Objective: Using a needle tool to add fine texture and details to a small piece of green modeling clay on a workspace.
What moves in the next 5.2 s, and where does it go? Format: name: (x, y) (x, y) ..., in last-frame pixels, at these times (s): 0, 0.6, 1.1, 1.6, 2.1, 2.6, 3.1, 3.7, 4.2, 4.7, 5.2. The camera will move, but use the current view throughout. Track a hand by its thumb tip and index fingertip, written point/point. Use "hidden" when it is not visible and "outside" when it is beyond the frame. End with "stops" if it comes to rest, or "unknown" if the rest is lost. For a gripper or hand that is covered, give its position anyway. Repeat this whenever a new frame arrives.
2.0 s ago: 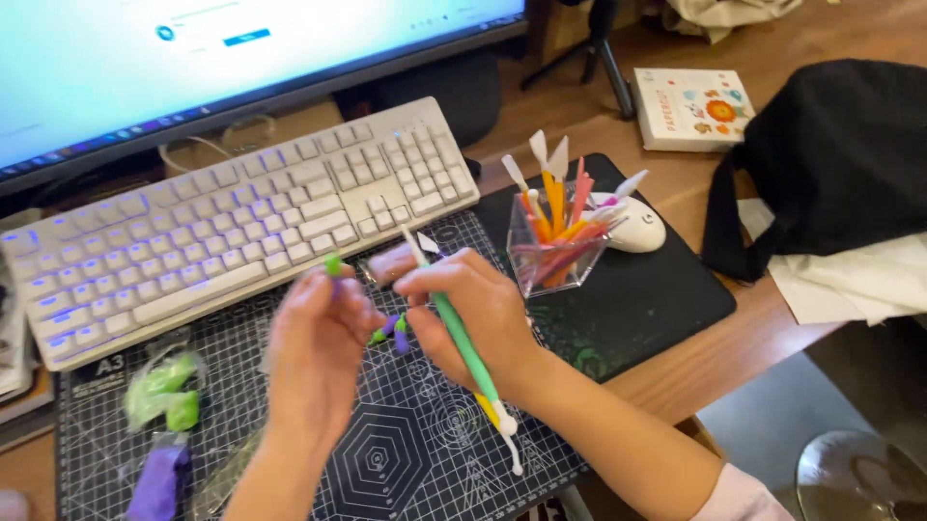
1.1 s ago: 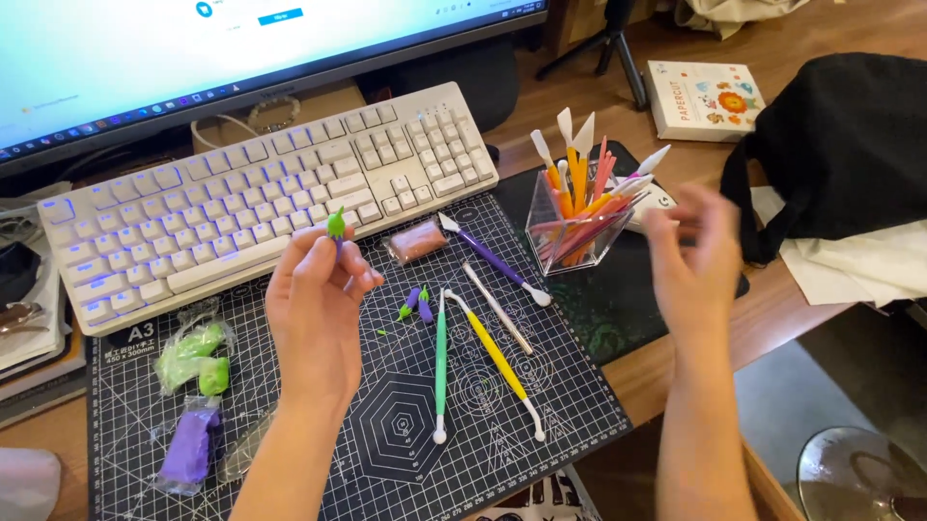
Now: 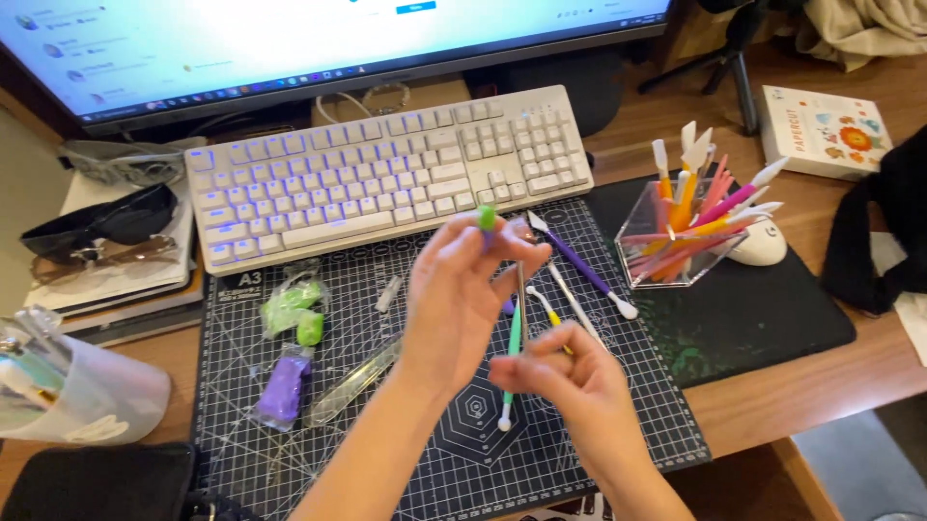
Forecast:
purple clay eggplant with green cap: (487, 226) (501, 231) (499, 254) (531, 272) (544, 298) (536, 286) (547, 294) (547, 301) (541, 319) (548, 315) (550, 295)
metal needle tool: (524, 330) (752, 239) (596, 303) (616, 308) (646, 291) (631, 346) (627, 346) stops
left hand: (485, 237)/(506, 230) (500, 246)/(528, 229) (497, 254)/(522, 260) (513, 266)/(548, 272) (534, 300)/(549, 269) (526, 297)/(533, 271) (552, 306)/(550, 275) (554, 306)/(549, 283) (539, 321)/(544, 310) (545, 322)/(539, 285) (541, 298)/(531, 284)
right hand: (518, 362)/(539, 354) (670, 210)/(668, 213) (535, 261)/(516, 224) (526, 287)/(527, 278) (547, 313)/(536, 319) (537, 328)/(549, 277) (560, 303)/(565, 279) (557, 307)/(560, 286) (552, 322)/(553, 312) (562, 316)/(557, 305) (562, 297)/(565, 285)

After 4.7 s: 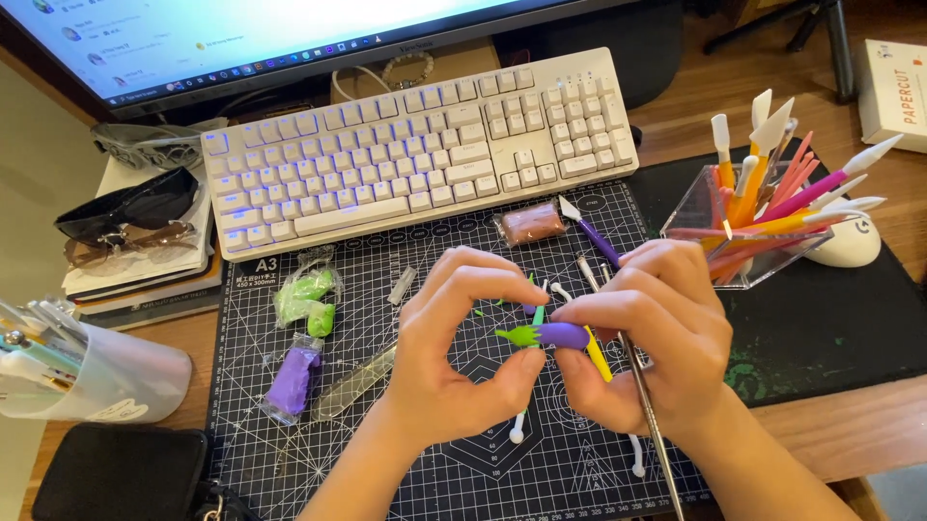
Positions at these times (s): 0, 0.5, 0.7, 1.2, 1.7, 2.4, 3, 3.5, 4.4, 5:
purple clay eggplant with green cap: (546, 336) (552, 309) (550, 310) (545, 299) (546, 300) (563, 329) stops
metal needle tool: (640, 388) (640, 387) (638, 385) (688, 351) (668, 333) (712, 370) stops
left hand: (541, 345)/(537, 299) (541, 314)/(528, 297) (542, 312)/(527, 298) (537, 318)/(537, 269) (527, 303)/(544, 274) (549, 325)/(569, 310) (547, 329)/(572, 316) (544, 323)/(569, 314) (542, 319)/(575, 308) (545, 318)/(581, 309)
right hand: (563, 337)/(561, 321) (566, 314)/(574, 297) (562, 315)/(572, 301) (567, 303)/(548, 317) (569, 310)/(555, 340) (641, 341)/(623, 343) (647, 328)/(626, 346) (636, 332)/(620, 346) stops

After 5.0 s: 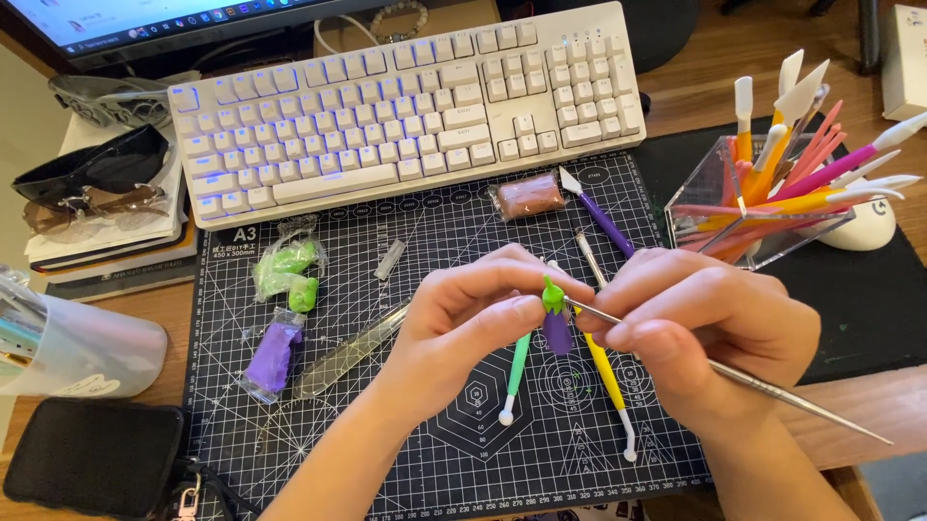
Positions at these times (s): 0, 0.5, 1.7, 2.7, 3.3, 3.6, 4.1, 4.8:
left hand: (541, 304)/(581, 294) (551, 310)/(577, 283) stops
right hand: (643, 327)/(619, 336) (648, 330)/(619, 336) (632, 324)/(625, 339) (638, 334)/(622, 337) (637, 347)/(621, 348) (638, 347)/(620, 348) (641, 344)/(620, 342) (631, 348)/(613, 345)

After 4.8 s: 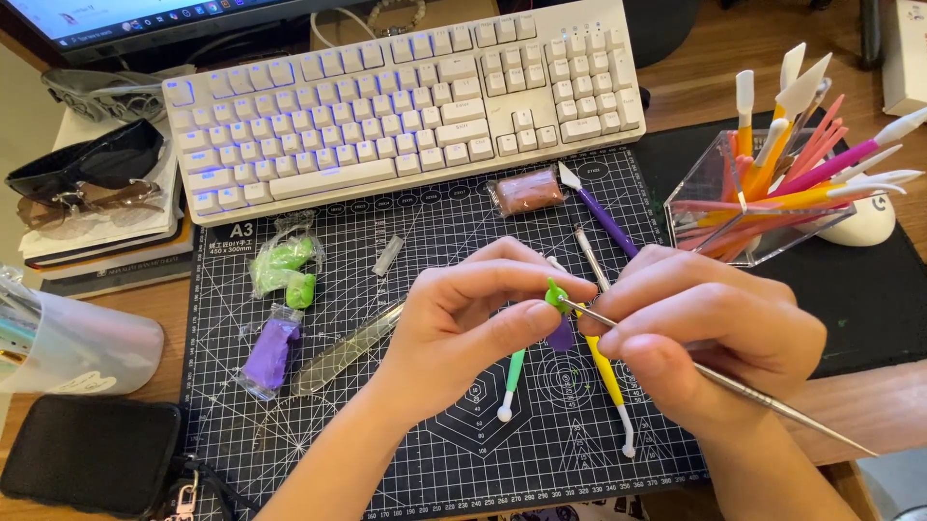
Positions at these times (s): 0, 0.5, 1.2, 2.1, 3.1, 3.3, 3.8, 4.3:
metal needle tool: (716, 376) (726, 378) (730, 374) (724, 373) (723, 364) (715, 368) (720, 358) (706, 359)
left hand: (553, 313)/(580, 291) (556, 315)/(581, 291) (556, 316)/(577, 294) (549, 316)/(559, 291) (545, 299)/(583, 278) (542, 297)/(580, 275) (543, 300)/(559, 279) (548, 308)/(559, 283)
right hand: (632, 346)/(613, 343) (638, 338)/(622, 343) (659, 335)/(628, 345) (633, 330)/(617, 339) (633, 320)/(624, 330) (637, 331)/(618, 335) (644, 307)/(623, 327) (627, 321)/(613, 329)

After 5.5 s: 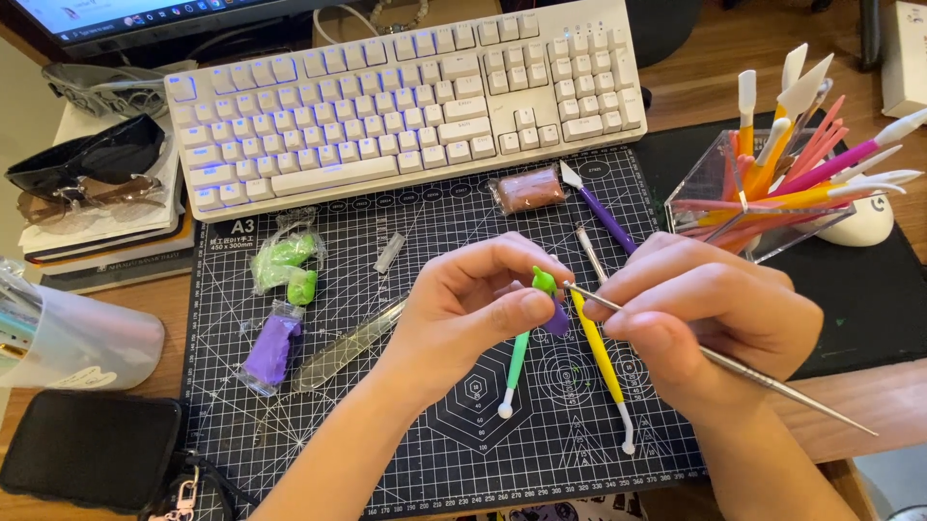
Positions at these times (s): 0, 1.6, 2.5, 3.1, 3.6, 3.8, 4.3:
purple clay eggplant with green cap: (552, 301) (512, 236) (516, 245) (485, 237) (506, 254) (508, 256) (519, 264)
metal needle tool: (717, 357) (725, 463) hidden (591, 315) (580, 314) (587, 317) (603, 324)
left hand: (549, 300)/(561, 279) (523, 237)/(528, 226) (518, 237)/(541, 222) (485, 239)/(482, 216) (510, 261)/(505, 237) (518, 264)/(512, 234) (510, 270)/(530, 239)
right hand: (625, 314)/(621, 327) (716, 346)/(609, 363) unknown

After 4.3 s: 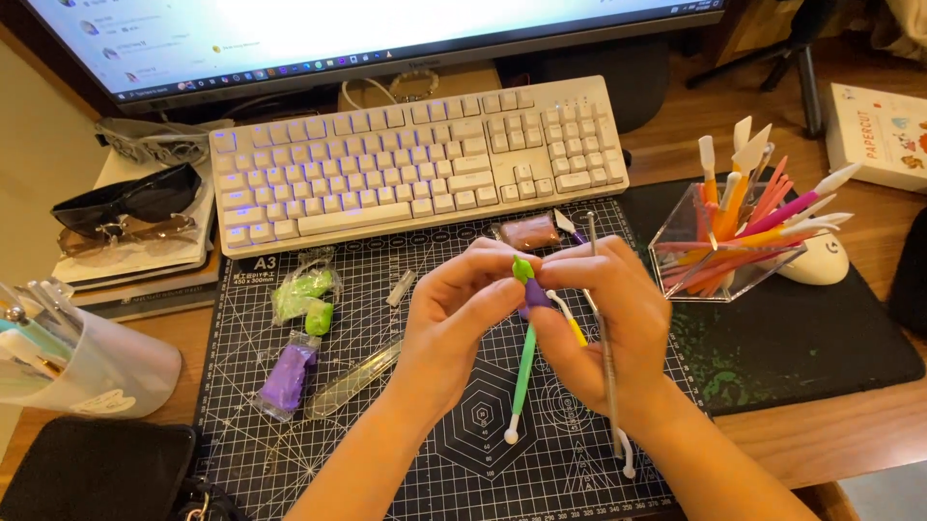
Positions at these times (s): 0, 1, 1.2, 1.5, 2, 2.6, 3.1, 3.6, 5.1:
metal needle tool: (604, 333) (649, 341) (650, 341) (646, 340) (647, 339) (644, 334) (636, 330) (631, 334) (628, 333)
left hand: (523, 289)/(538, 264) (512, 282)/(536, 270) (511, 280)/(532, 267) (511, 278)/(533, 267) (509, 274)/(532, 263) stops
right hand: (545, 300)/(536, 278) (598, 284)/(582, 322) (607, 285)/(584, 319) (597, 282)/(577, 320) (590, 279)/(575, 317) (596, 274)/(575, 310) (587, 274)/(566, 306) (581, 283)/(561, 308) (568, 282)/(559, 307)

